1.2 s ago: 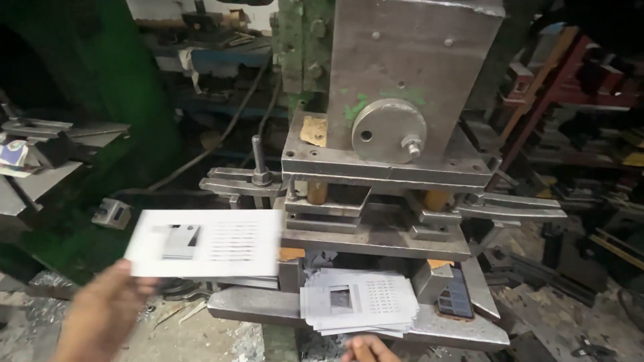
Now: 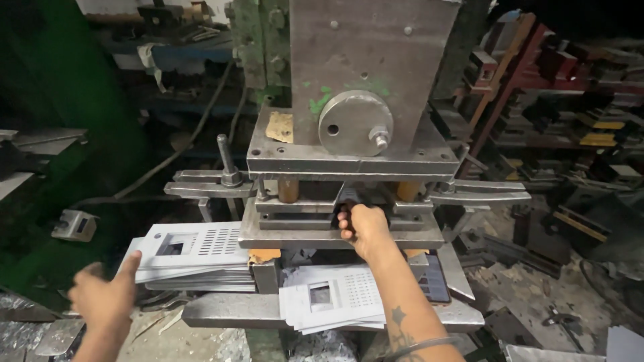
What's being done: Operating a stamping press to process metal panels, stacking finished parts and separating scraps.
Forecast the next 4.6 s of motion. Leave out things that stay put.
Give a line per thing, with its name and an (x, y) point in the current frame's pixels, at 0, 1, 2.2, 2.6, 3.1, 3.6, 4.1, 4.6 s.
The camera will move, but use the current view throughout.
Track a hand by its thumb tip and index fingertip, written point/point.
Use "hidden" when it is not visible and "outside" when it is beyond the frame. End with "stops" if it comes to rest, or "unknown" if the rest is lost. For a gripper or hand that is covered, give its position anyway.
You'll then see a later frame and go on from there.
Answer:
slotted metal panel: (362, 201) (351, 278) (337, 297) (337, 297) (337, 297) (337, 297) hidden hidden
slotted metal panel: (196, 244) (136, 292) (360, 208) (363, 203) (363, 207) (362, 201) (346, 294) (341, 296)
slotted metal panel: hidden (194, 245) (194, 245) (190, 249) (146, 261) (129, 281) (255, 277) (368, 198)
left hand: (136, 260)/(117, 269) (54, 343)/(61, 340) (112, 346)/(123, 342) (140, 264)/(116, 274) (67, 287)/(75, 294) (52, 332)/(64, 334) (175, 302)/(188, 300) (272, 269)/(287, 269)
right hand: (353, 214)/(344, 213) (374, 305)/(367, 306) (352, 217)/(345, 215) (353, 217)/(346, 215) (353, 220)/(345, 215) (359, 225)/(355, 225) (360, 318)/(355, 328) (355, 210)/(345, 215)

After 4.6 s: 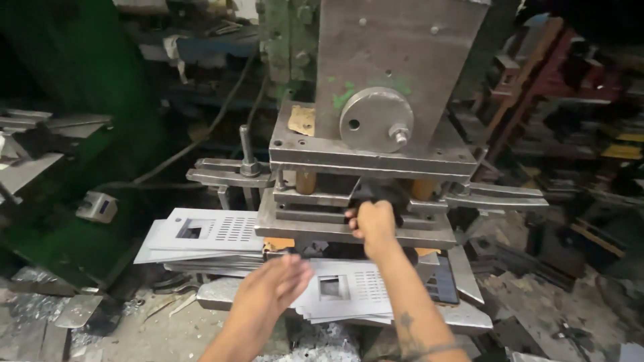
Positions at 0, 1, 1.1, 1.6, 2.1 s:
slotted metal panel: (378, 196) (376, 202) (374, 202) (373, 207) (354, 284)
slotted metal panel: (207, 228) (194, 236) (184, 237) (150, 260) (133, 269)
left hand: (280, 260)/(294, 261) (128, 245)/(128, 255) (117, 248)/(122, 257) (74, 289)/(92, 297) (52, 308)/(62, 306)
right hand: (364, 208)/(354, 212) (364, 213)/(357, 212) (365, 214)/(357, 213) (365, 212)/(357, 208) (374, 312)/(368, 312)

